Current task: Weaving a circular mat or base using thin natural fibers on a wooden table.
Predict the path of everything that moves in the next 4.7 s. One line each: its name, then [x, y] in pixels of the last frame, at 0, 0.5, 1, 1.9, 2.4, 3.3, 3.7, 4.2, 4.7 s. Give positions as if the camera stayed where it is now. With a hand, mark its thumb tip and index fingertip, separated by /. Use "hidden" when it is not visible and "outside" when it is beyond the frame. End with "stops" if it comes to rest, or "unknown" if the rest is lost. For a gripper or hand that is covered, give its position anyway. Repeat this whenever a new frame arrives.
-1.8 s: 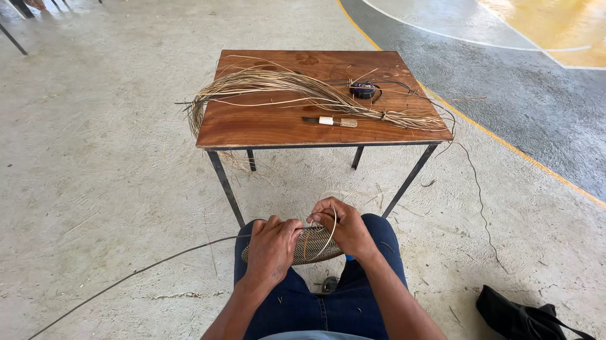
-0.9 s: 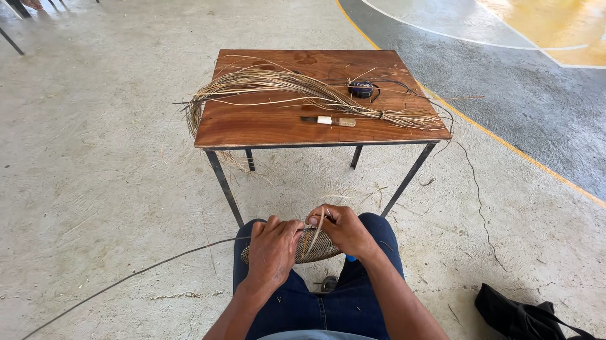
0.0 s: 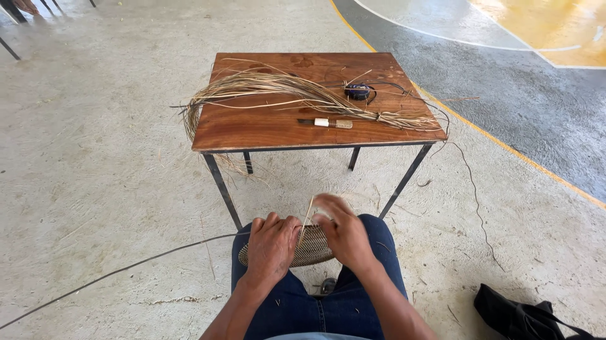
thin pale fiber strand: [308, 213] [311, 203] [324, 219] [281, 203] [291, 275] [321, 193] [309, 205] [314, 196] [280, 273]
long dark core reed: [123, 269] [120, 262] [118, 258] [119, 252] [122, 251] [118, 265] [121, 256] [119, 260] [126, 258]
left hand: [302, 229]/[299, 227] [297, 225]/[298, 222] [298, 224]/[297, 222] [297, 223]/[294, 224] [297, 224]/[295, 223] [300, 230]/[299, 226] [292, 227]/[305, 213] [292, 221]/[297, 209] [290, 216]/[291, 214]
right hand: [316, 217]/[314, 204] [304, 232]/[303, 226] [299, 242]/[302, 229] [305, 250]/[297, 242] [273, 333]/[269, 317] [310, 222]/[310, 221] [306, 205]/[307, 204] [302, 226]/[303, 218] [272, 311]/[269, 306]

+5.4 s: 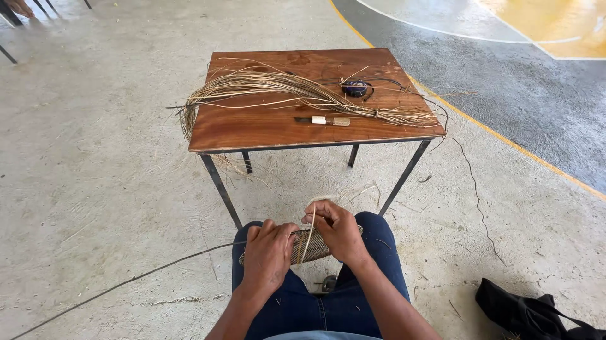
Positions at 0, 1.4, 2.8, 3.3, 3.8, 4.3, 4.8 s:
thin pale fiber strand: [312, 225] [324, 231] [306, 205] [331, 207] [331, 210] [324, 207] [317, 205]
long dark core reed: [131, 280] [145, 285] [148, 284] [156, 313] [113, 265] [126, 285] [127, 279]
left hand: [298, 239]/[297, 229] [293, 242]/[297, 229] [289, 238]/[288, 234] [276, 275]/[272, 266] [275, 258]/[277, 257] [295, 249]/[293, 240] [302, 236]/[299, 234]
right hand: [310, 215]/[307, 213] [303, 224]/[302, 224] [345, 250]/[340, 243] [322, 262]/[308, 254] [323, 264]/[311, 257] [320, 248]/[315, 241] [317, 233]/[316, 230]

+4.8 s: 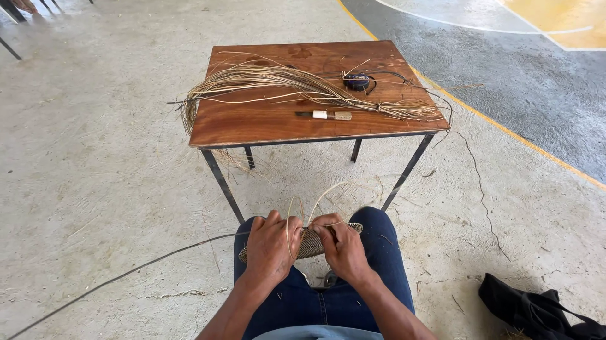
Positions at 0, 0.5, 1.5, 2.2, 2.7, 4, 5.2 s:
thin pale fiber strand: [317, 200] [319, 200] [285, 254] [279, 267] [271, 206] [300, 196] [310, 182]
long dark core reed: [128, 273] [133, 241] [137, 262] [124, 242] [122, 245] [121, 255] [121, 248]
left hand: [302, 231]/[299, 229] [292, 235]/[308, 225] [289, 217]/[305, 207] [292, 216]/[305, 204] [289, 221]/[304, 205] [288, 220]/[303, 208] [295, 218]/[306, 200]
right hand: [317, 228]/[316, 225] [309, 215]/[309, 215] [285, 300]/[282, 294] [270, 331]/[271, 324] [291, 245]/[283, 240] [302, 197]/[304, 193] [305, 222]/[306, 214]

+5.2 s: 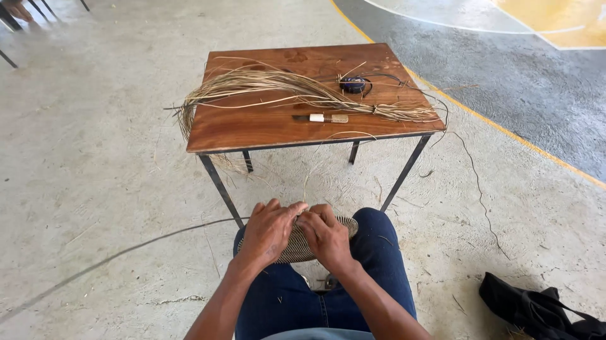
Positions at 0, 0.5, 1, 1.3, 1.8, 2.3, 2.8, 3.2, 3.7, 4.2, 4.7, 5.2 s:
thin pale fiber strand: [307, 184] [293, 240] [306, 203] [328, 221] [331, 226] [316, 226] [310, 210] [296, 207] [298, 195] [301, 198] [289, 229] [274, 270]
long dark core reed: [118, 254] [114, 254] [127, 274] [120, 276] [120, 276] [118, 275] [119, 260] [120, 228] [116, 236] stops
left hand: [293, 220]/[303, 203] [291, 216]/[302, 204] [291, 231]/[298, 212] [291, 235]/[296, 215] [293, 236]/[297, 222] [291, 234]/[295, 226] [297, 228]/[294, 225] [288, 230]/[302, 218] [290, 225]/[301, 212] [286, 224]/[300, 211] [287, 224]/[299, 210] [285, 215]/[296, 206]
right hand: [302, 224]/[303, 217] [276, 252]/[280, 243] [305, 204]/[303, 197] [306, 209]/[306, 208] [305, 218]/[305, 214] [301, 222]/[302, 208] [314, 222]/[312, 217] [302, 207]/[301, 207] [298, 228]/[300, 223] [293, 235]/[292, 229] [276, 280]/[270, 259] [261, 330]/[250, 320]

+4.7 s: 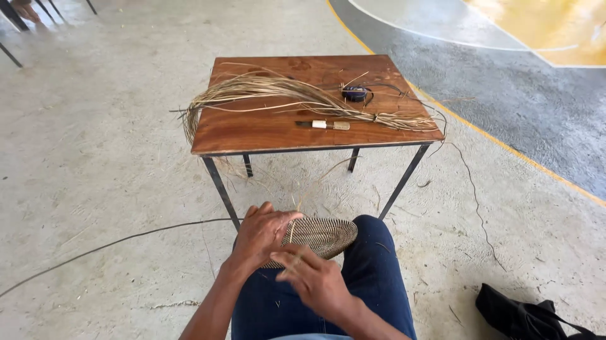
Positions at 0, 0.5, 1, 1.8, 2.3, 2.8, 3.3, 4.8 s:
thin pale fiber strand: [292, 232] [276, 272] [324, 263] [299, 208] [306, 196] [301, 197] [302, 197] [312, 235]
long dark core reed: [118, 241] [120, 240] [116, 248] [118, 255] [118, 253] [121, 250] [116, 254] [123, 285]
left hand: [289, 227]/[301, 214] [287, 219]/[298, 210] [291, 224]/[296, 214] [286, 232]/[298, 221] [287, 227]/[297, 214] [284, 224]/[297, 212] [287, 227]/[299, 216] [292, 241]/[290, 225]
right hand: [278, 282]/[273, 261] [263, 332]/[252, 321] [297, 241]/[298, 231] [300, 206]/[304, 201] [299, 239]/[298, 237] [306, 258]/[309, 244] [310, 258]/[307, 243] [302, 228]/[300, 223]

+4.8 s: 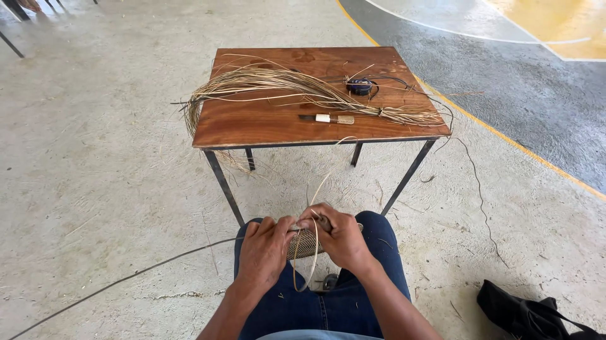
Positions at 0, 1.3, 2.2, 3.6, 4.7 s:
thin pale fiber strand: [315, 231] [329, 238] [328, 238] [315, 216] [320, 208]
long dark core reed: [125, 278] [125, 278] [124, 279] [126, 233] [129, 208]
small awl: [323, 223] [321, 219] [322, 221] [337, 231] [340, 207]
left hand: [294, 236]/[293, 221] [295, 241]/[296, 226] [296, 243]/[296, 229] [297, 233]/[301, 224] [301, 224]/[312, 217]
right hand: [305, 223]/[303, 218] [305, 224]/[305, 220] [305, 228]/[307, 224] [323, 233]/[323, 225] [328, 204]/[329, 198]

